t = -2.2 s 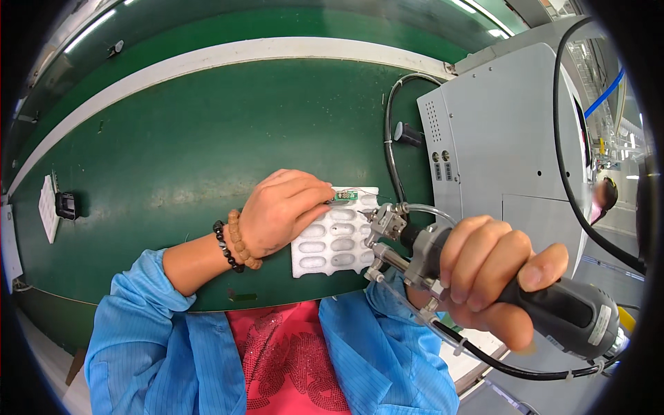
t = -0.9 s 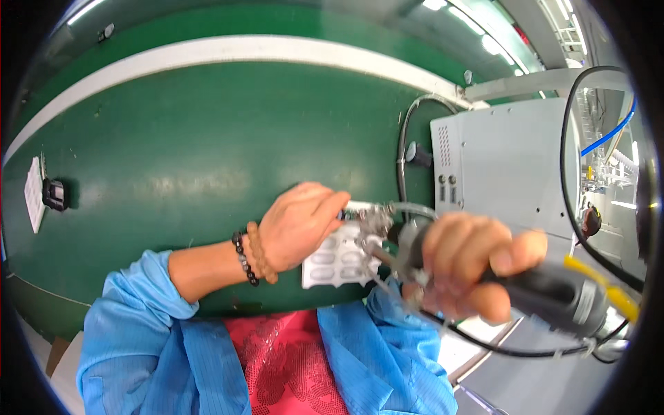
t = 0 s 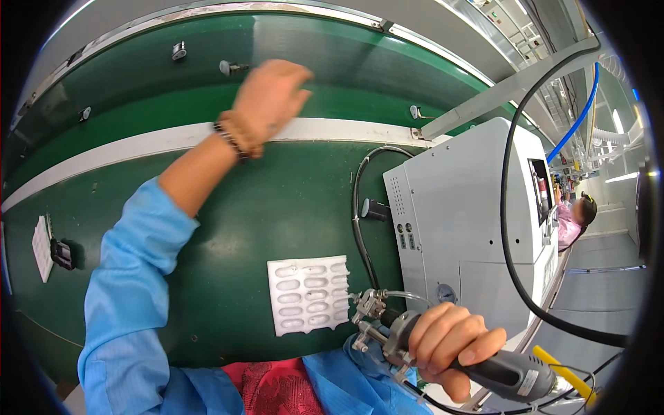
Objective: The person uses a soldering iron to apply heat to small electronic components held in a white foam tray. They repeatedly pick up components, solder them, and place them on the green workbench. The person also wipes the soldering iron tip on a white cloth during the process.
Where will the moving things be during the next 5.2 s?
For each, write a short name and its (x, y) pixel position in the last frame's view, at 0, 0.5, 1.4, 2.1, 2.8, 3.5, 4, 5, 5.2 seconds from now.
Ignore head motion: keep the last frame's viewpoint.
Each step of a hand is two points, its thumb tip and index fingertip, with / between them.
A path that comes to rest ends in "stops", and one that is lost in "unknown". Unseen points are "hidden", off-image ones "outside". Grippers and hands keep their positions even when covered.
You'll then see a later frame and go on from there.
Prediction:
gray handheld soldering tool: (456, 353) (438, 316) (447, 363) (395, 337) (363, 323) (445, 372) (445, 370) (400, 335) (404, 336)
small black component with green circuit board: (417, 112) (394, 151) (306, 287) (298, 281) (284, 280) (299, 287) (142, 76) stops
left hand: (302, 93)/(305, 75) (404, 118)/(408, 113) (287, 278)/(296, 264) (298, 284)/(299, 269) (297, 284)/(299, 268) (293, 275)/(295, 258) (303, 298)/(312, 280) (304, 323)/(316, 305) (305, 323)/(315, 304)
right hand: (454, 398)/(469, 353) (474, 389)/(484, 344) (460, 411)/(471, 365) (417, 400)/(418, 338) (374, 383)/(382, 317) outside/(451, 369) (421, 403)/(437, 355) (383, 362)/(412, 314) (376, 364)/(408, 317)

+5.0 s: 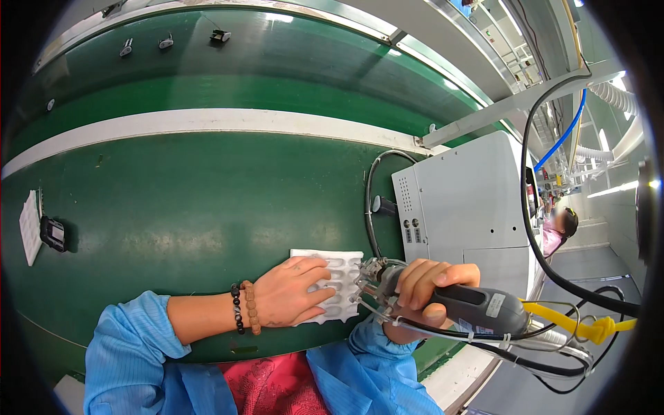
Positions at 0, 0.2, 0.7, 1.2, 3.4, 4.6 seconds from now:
gray handheld soldering tool: (441, 296) (443, 297) (442, 300) (442, 302) (433, 305) (433, 307)
right hand: (432, 319)/(447, 279) (423, 325)/(443, 282) (410, 324)/(442, 285) (426, 332)/(439, 292) (412, 338)/(428, 300) (414, 339)/(429, 301)

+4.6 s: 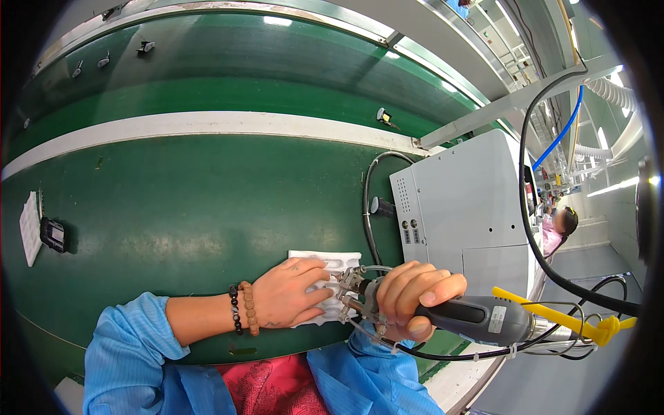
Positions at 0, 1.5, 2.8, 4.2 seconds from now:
gray handheld soldering tool: (431, 305) (476, 308) (473, 313) (448, 299)
small black component with green circuit board: (384, 116) (367, 115) (360, 270) (331, 252)
left hand: (319, 313)/(329, 295) (357, 121)/(367, 111) (317, 265)/(321, 258) (323, 273)/(326, 262)
right hand: (412, 338)/(426, 299) (458, 336)/(473, 308) (463, 345)/(485, 300) (489, 355)/(482, 298)

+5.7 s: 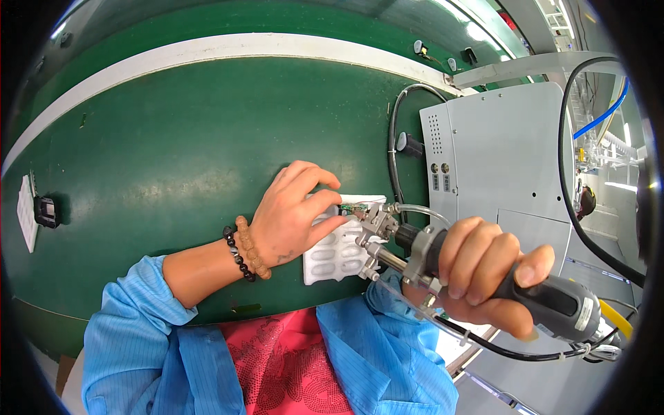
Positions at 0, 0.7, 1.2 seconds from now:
right hand: (512, 348)/(524, 279) (500, 336)/(511, 269) (480, 341)/(505, 262)

